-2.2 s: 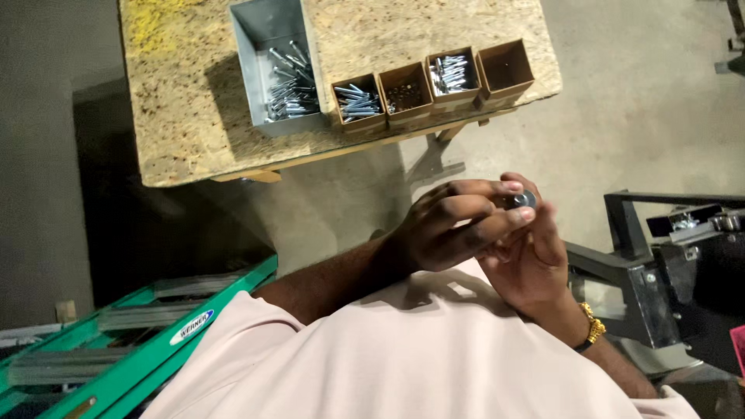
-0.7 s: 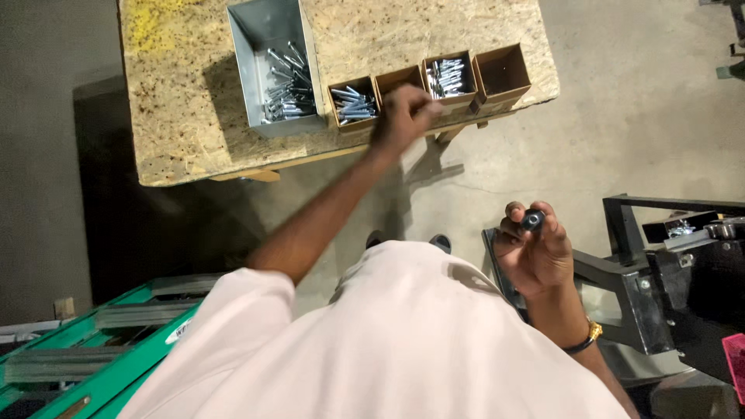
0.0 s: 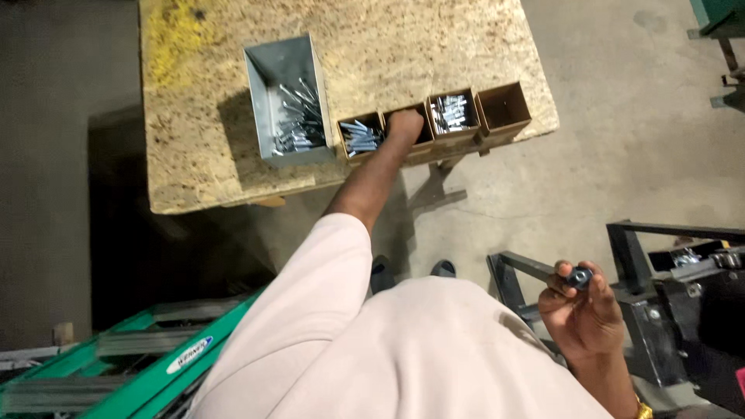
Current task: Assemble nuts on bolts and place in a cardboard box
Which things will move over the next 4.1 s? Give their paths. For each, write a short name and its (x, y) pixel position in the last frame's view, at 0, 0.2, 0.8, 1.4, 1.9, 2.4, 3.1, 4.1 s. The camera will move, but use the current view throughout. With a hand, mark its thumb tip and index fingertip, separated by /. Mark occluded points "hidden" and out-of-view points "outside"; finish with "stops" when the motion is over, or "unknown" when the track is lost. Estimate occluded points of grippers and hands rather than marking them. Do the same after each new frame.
steel bolt with washer: (580, 277) (585, 277) (611, 274) (523, 268) (440, 313) (398, 353) stops
small steel nut: hidden hidden hidden (501, 298) (407, 346) (350, 411) outside (364, 405)
left hand: (424, 117)/(425, 120) (420, 120)/(421, 124) (408, 125)/(410, 124) (503, 306)/(503, 294) (413, 354)/(407, 345) outside/(340, 394) outside/(342, 406) outside/(344, 385)
right hand: (593, 281)/(588, 266) (600, 279)/(591, 266) (627, 275)/(618, 262) (512, 279)/(507, 261) (421, 330)/(419, 311) (393, 354)/(387, 342) (402, 355)/(394, 343) (402, 358)/(394, 346)

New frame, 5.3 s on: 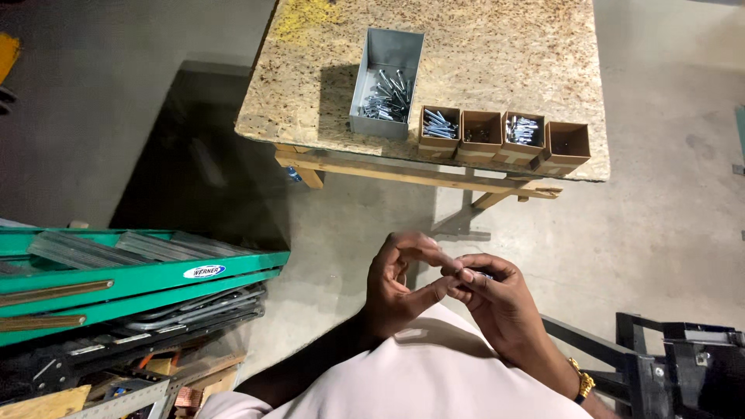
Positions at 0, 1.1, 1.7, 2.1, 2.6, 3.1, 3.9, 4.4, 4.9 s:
steel bolt with washer: (475, 275) (458, 262) (466, 264) (480, 267) (421, 175) (378, 97) hidden hidden hidden
long steel bolt: hidden hidden hidden hidden hidden hidden hidden (476, 152) (547, 238)
left hand: (460, 283)/(430, 253) (445, 268)/(425, 240) (452, 266)/(441, 242) (468, 276)/(467, 254) (413, 175)/(410, 164) (382, 92)/(375, 90) (431, 121)/(433, 118) (471, 145)/(475, 151) (526, 188)/(535, 181)
right hand: (463, 273)/(460, 267) (471, 262)/(470, 277) (476, 263)/(478, 279) (477, 267)/(465, 263) (517, 245)/(523, 218) (542, 293)/(532, 280) (549, 310)/(536, 299) (541, 273)/(535, 260) (553, 249)/(528, 253)

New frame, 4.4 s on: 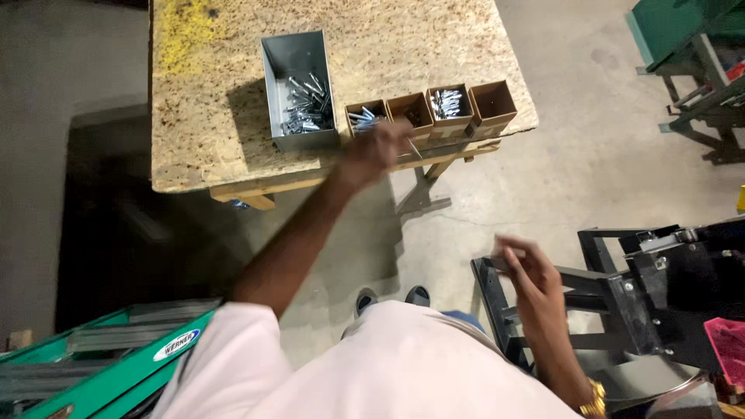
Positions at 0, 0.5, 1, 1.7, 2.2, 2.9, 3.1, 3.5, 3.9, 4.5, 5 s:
long steel bolt: (412, 147) (502, 214) (613, 205) (626, 179) (559, 173) (561, 171) (561, 170) (610, 194) (663, 204) (658, 207) (619, 189)
shiny metal sleeve: hidden hidden hidden (467, 80) (508, 144) (552, 167) (562, 172) (610, 198) (664, 208) (659, 211) (619, 193)
left hand: (405, 141)/(411, 145) (469, 170)/(475, 160) (438, 103)/(437, 99) (467, 79)/(469, 75) (546, 147)/(541, 137) (569, 188)/(564, 154) (586, 180)/(584, 148) (496, 117)/(488, 117) (470, 117)/(470, 120) (479, 113)/(478, 118) (490, 95)/(487, 102)
right hand: (506, 254)/(497, 241) (510, 224)/(489, 233) (620, 215)/(593, 217) (633, 191)/(606, 196) (573, 170)/(548, 183) (558, 162)/(515, 170) (574, 170)/(545, 168) (618, 192)/(607, 180) (669, 202)/(657, 196) (665, 204)/(652, 196) (623, 181)/(609, 181)

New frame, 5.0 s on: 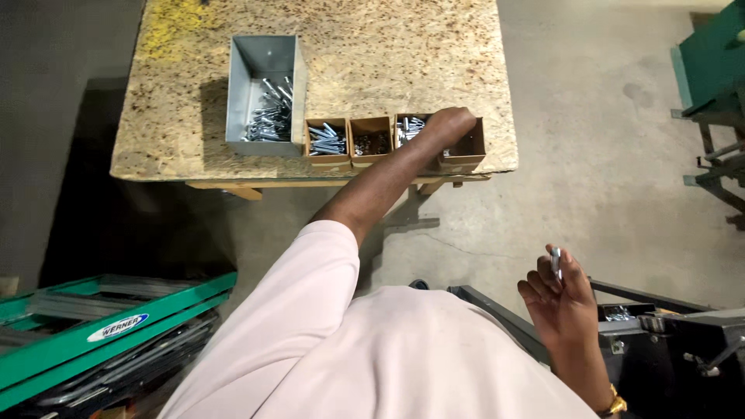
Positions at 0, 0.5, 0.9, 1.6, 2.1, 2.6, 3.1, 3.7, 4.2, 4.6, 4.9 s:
long steel bolt: (556, 262) (542, 251) (538, 237) (436, 222) (441, 218) (474, 234) (514, 248) (538, 256) (459, 259) (421, 266) (406, 266)
shiny metal sleeve: (556, 267) (544, 256) (539, 241) hidden hidden hidden hidden hidden hidden hidden hidden
flat steel washer: hidden hidden hidden (427, 227) (436, 217) (474, 233) (512, 246) (538, 254) (457, 258) (409, 266) (394, 267)
small steel nut: hidden hidden hidden hidden hidden hidden hidden hidden (435, 260) (387, 276) (365, 277)
left hand: (465, 124)/(462, 131) (453, 131)/(452, 133) (505, 201)/(516, 199) (417, 234)/(418, 233) (430, 232)/(428, 228) (423, 207)/(421, 196) (377, 148)/(381, 142) (381, 142)/(387, 137) (440, 272)/(437, 257) (392, 285)/(383, 268) (371, 289)/(362, 274)
right hand: (563, 254)/(548, 250) (550, 246)/(534, 234) (545, 234)/(533, 224) (436, 219)/(421, 212) (453, 216)/(431, 200) (484, 235)/(469, 220) (519, 251)/(507, 237) (546, 258)/(532, 246) (460, 264)/(452, 249) (407, 272)/(398, 259) (393, 274)/(385, 260)

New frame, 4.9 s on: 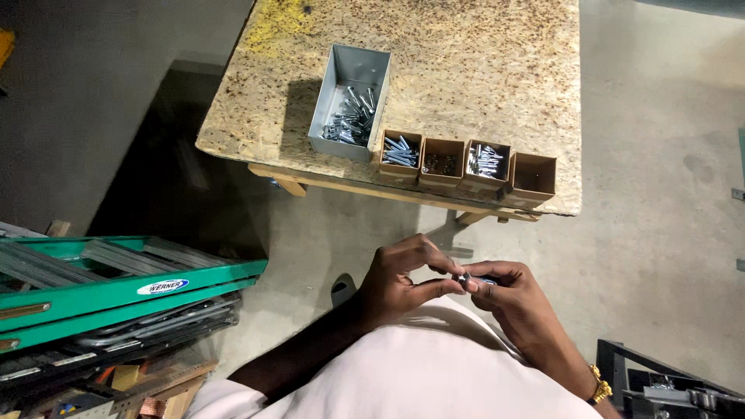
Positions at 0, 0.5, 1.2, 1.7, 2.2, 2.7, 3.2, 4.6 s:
long steel bolt: (480, 280) (457, 271) (453, 275) (456, 284) (453, 284) stops
flat steel washer: (467, 278) (453, 270) (451, 275) (451, 279) (452, 284) (455, 283) stops
small steel nut: (460, 278) (451, 275) (439, 270) (445, 278) (449, 283) (444, 282) stops
left hand: (463, 291)/(457, 274) (445, 280)/(440, 271) (445, 286)/(439, 260) (446, 294)/(445, 266) (445, 304)/(445, 259) (448, 295)/(439, 262) (436, 291)/(438, 257) (456, 296)/(441, 249)
right hand: (467, 285)/(457, 271) (455, 271)/(437, 264) (457, 276)/(438, 263) (460, 285)/(444, 286) (456, 283)/(441, 278) (461, 286)/(442, 280) (456, 279)/(440, 273) (460, 276)/(459, 281)

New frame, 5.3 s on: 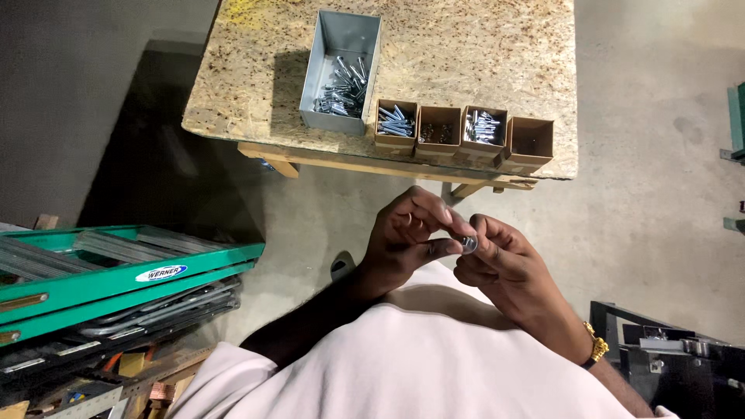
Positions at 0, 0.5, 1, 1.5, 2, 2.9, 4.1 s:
long steel bolt: (467, 243) (454, 243) (418, 215) (342, 109) hidden hidden hidden
small steel nut: (464, 242) (433, 227) (409, 215) hidden hidden hidden hidden
long steel bolt: hidden hidden hidden hidden hidden (481, 188) (595, 239)
left hand: (463, 251)/(450, 219) (452, 245)/(445, 217) (411, 222)/(417, 208) (335, 109)/(333, 106) (369, 104)/(365, 90) (480, 176)/(487, 166) (523, 115)/(527, 101)
right hand: (477, 237)/(483, 251) (460, 234)/(466, 245) (422, 216)/(420, 203) (418, 201)/(421, 192) (424, 203)/(422, 201) (492, 193)/(476, 190) (609, 246)/(582, 252)

